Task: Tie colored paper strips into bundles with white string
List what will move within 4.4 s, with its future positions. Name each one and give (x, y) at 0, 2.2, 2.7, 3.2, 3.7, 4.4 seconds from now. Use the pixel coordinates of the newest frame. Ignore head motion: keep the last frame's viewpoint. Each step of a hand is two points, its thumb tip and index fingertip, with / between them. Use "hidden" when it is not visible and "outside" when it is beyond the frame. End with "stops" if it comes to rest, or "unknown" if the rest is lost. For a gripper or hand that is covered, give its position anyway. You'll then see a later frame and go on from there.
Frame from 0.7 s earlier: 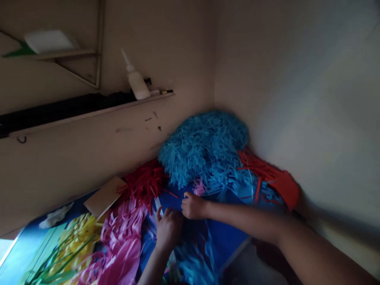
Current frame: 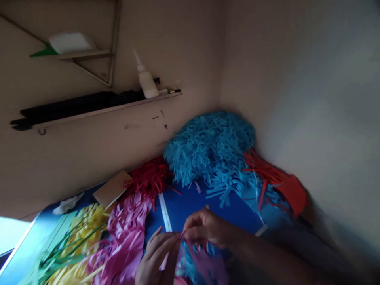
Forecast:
pink paper strip bundle: (199, 260) (180, 257) (187, 271) (189, 272) (189, 274) (191, 272)
left hand: (175, 244)/(180, 238) (174, 240)/(172, 244) (180, 236)/(182, 241) (180, 241)/(183, 244) (183, 244)/(185, 245) (185, 247)/(186, 246)
right hand: (182, 239)/(184, 239) (207, 188)/(204, 189) (183, 231)/(184, 233) (183, 236)/(184, 239) (186, 238)/(185, 240) (189, 239)/(187, 244)

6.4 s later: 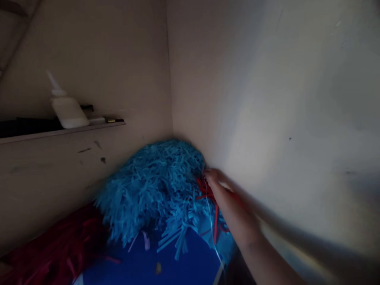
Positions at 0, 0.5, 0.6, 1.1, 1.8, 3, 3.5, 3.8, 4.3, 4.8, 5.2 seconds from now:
white string: (179, 222) (142, 245) outside outside outside hidden hidden hidden hidden hidden hidden

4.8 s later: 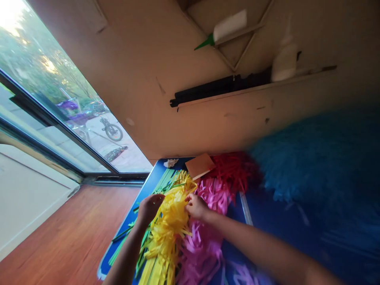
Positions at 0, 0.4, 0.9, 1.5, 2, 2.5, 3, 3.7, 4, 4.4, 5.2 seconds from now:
yellow paper strip bundle: (175, 206) (179, 204) (170, 202) (165, 143) (244, 205) (269, 235) (269, 238) (282, 239) (279, 238) (273, 245) (269, 245)
left hand: (162, 195)/(165, 196) (177, 199)/(175, 201) (165, 197)/(165, 197) (178, 156)/(178, 157) (232, 233)/(245, 221) (276, 257)/(288, 253) (275, 260)/(288, 260) (280, 254)/(294, 251) (284, 261)/(293, 259) (261, 258)/(268, 257) (253, 239)/(253, 248)
right hand: (186, 207)/(184, 201) (182, 210)/(182, 200) (177, 213)/(173, 210) (177, 215)/(171, 208) (266, 189)/(236, 190) (379, 250)/(357, 229) outside/(277, 243) (303, 256)/(281, 229) (370, 252)/(331, 223) (294, 256)/(291, 259) (278, 235)/(280, 240)

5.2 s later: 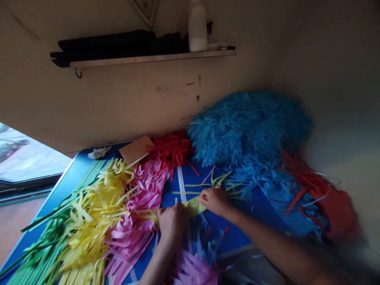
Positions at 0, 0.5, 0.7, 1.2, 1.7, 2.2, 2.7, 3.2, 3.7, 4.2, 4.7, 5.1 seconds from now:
yellow paper strip bundle: (194, 207) (193, 206) (199, 206) (195, 204) (188, 204) (191, 202) stops
left hand: (182, 207)/(182, 214) (183, 207)/(182, 208) (190, 212)/(191, 214) (191, 217)/(190, 213) (180, 211)/(185, 213) (181, 206)/(180, 215) (184, 206)/(189, 204) (189, 209)/(191, 205) (187, 205)/(190, 206) (183, 207)/(184, 210) (184, 204)/(186, 204) (189, 206)/(193, 207)
right hand: (200, 196)/(202, 199) (199, 196)/(202, 196) (203, 194)/(203, 189) (206, 198)/(198, 201) (200, 198)/(204, 200) (200, 194)/(203, 195) (205, 191)/(201, 184) (203, 208)/(202, 207) (194, 202)/(195, 199) (205, 198)/(207, 197) (203, 194)/(205, 192) (199, 198)/(200, 201)

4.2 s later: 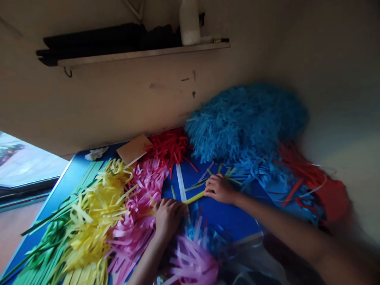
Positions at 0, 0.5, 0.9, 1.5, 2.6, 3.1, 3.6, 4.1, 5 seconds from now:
yellow paper strip bundle: (195, 198) (195, 197) (194, 197) (195, 197) (196, 196) (210, 217) (253, 251) (231, 239) (215, 251)
left hand: (183, 204)/(184, 206) (184, 201)/(186, 201) (189, 203)/(193, 203) (188, 202)/(193, 202) (189, 200)/(199, 200) (194, 201)/(201, 202) (225, 213)/(230, 216) (222, 219)/(224, 214) (215, 211)/(212, 212)
right hand: (205, 194)/(206, 193) (203, 190)/(205, 188) (198, 195)/(200, 197) (200, 194)/(201, 196) (200, 195)/(201, 198) (201, 201)/(199, 202) (237, 218)/(234, 215) (228, 211)/(228, 213) (215, 207)/(214, 204)

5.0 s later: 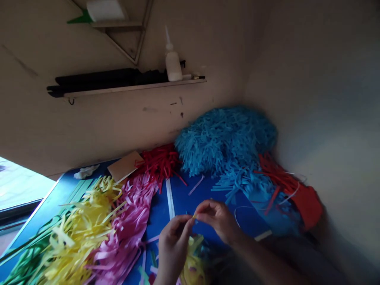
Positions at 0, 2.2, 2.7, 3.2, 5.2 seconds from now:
yellow paper strip bundle: (194, 260) hidden hidden (189, 267) hidden
white string: (296, 189) (292, 187) (240, 190) (189, 230) hidden
right hand: (194, 217)/(196, 214) (287, 163)/(286, 163) (252, 187)/(248, 191) (196, 228)/(196, 236) unknown

